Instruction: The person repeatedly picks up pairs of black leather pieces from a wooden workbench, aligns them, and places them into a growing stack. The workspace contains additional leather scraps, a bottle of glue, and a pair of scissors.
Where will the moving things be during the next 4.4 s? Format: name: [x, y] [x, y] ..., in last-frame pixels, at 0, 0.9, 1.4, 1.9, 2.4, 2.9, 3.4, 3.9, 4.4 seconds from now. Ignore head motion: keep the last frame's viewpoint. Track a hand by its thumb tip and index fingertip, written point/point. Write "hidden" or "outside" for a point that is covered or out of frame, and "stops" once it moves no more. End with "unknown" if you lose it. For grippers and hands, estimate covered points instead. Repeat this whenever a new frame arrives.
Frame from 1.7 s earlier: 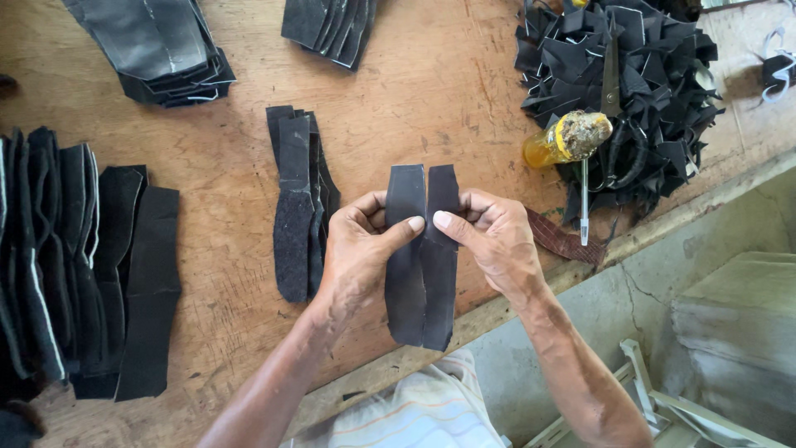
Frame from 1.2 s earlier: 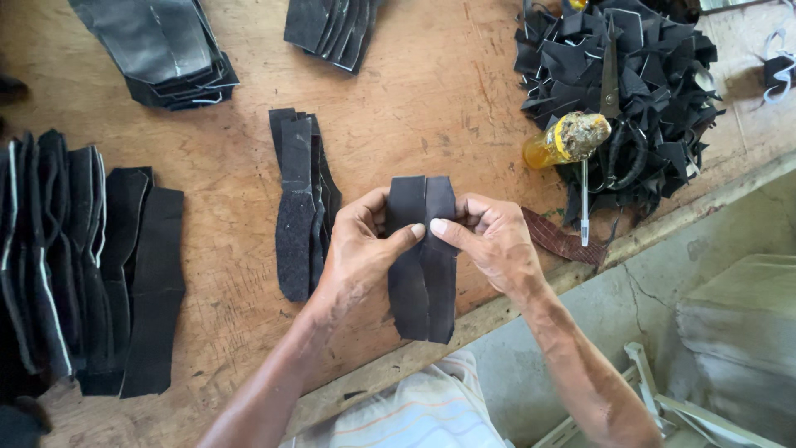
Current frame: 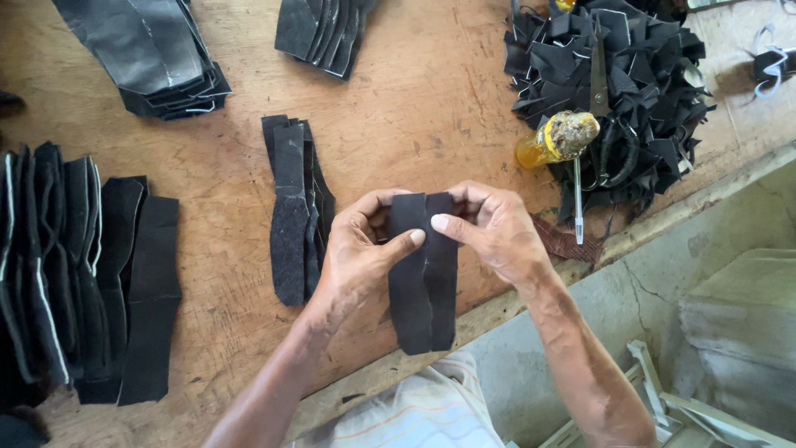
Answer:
left hand: [424, 235]/[417, 203] [409, 225]/[410, 205] [409, 221]/[408, 203] [411, 223]/[409, 202] [410, 224]/[410, 207] [410, 225]/[410, 208] [411, 227]/[411, 212] [407, 221]/[415, 215] [407, 216]/[412, 210]

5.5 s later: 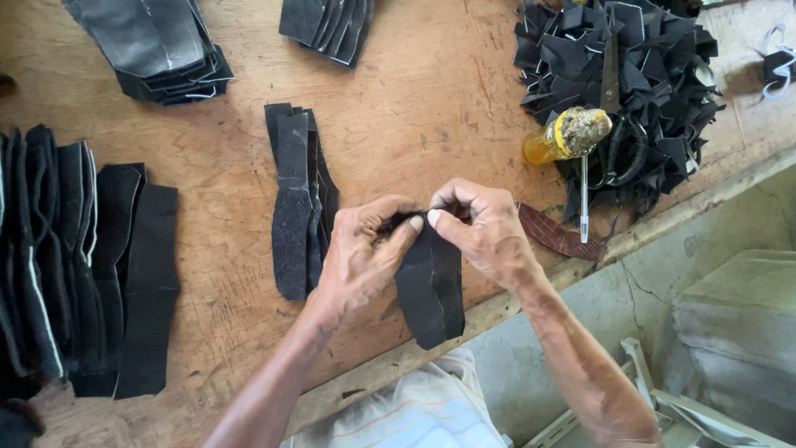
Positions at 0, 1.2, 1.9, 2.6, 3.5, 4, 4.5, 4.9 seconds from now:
joined pair of black leather pieces: [429, 276] [415, 239] outside outside stops
stack of narrow black leather strips: [298, 202] [298, 202] [298, 202] [294, 173] [327, 169] [314, 147] [329, 153] [317, 166]
narrow black leather strip: hidden hidden hidden hidden hidden [417, 113] [403, 142] [429, 200]
left hand: [417, 223]/[417, 212] [419, 227]/[408, 193] [236, 153]/[241, 144] [306, 159]/[244, 98] [344, 119]/[339, 91] [345, 100]/[286, 46] [348, 108]/[320, 64] [361, 100]/[325, 28]
right hand: [432, 216]/[433, 216] [439, 245]/[436, 217] outside [361, 111]/[366, 89] [358, 116]/[359, 115] [433, 76]/[432, 80] [417, 98]/[426, 72] [446, 141]/[453, 130]

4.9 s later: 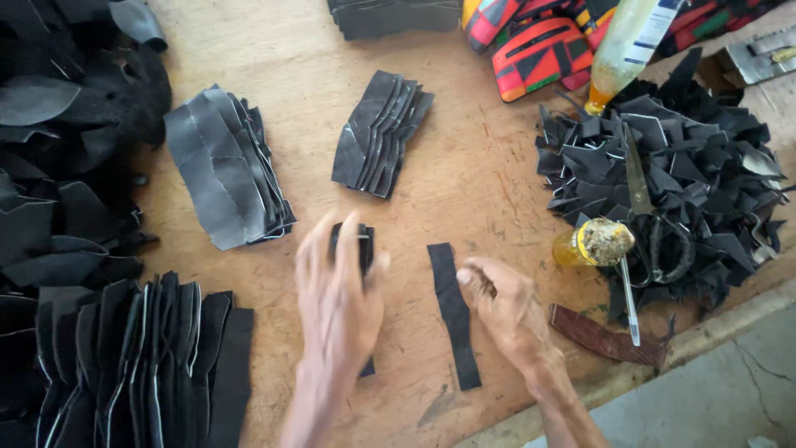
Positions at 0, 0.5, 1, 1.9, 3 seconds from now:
stack of wide black leather pieces: [381, 134] [385, 132] [379, 124] [361, 173] [361, 173]
narrow black leather strip: [454, 315] [454, 315] [454, 315] [465, 300] [483, 331]
wide black leather piece: hidden hidden [432, 196] [402, 316] [441, 348]
left hand: [380, 262]/[350, 221] [385, 182]/[383, 161] [383, 174]/[394, 132] [406, 331]/[400, 295] [443, 348]/[442, 320]
right hand: [459, 276]/[467, 262] [403, 179]/[410, 158] [431, 209]/[427, 200] [469, 322]/[477, 294] [479, 343]/[478, 326]

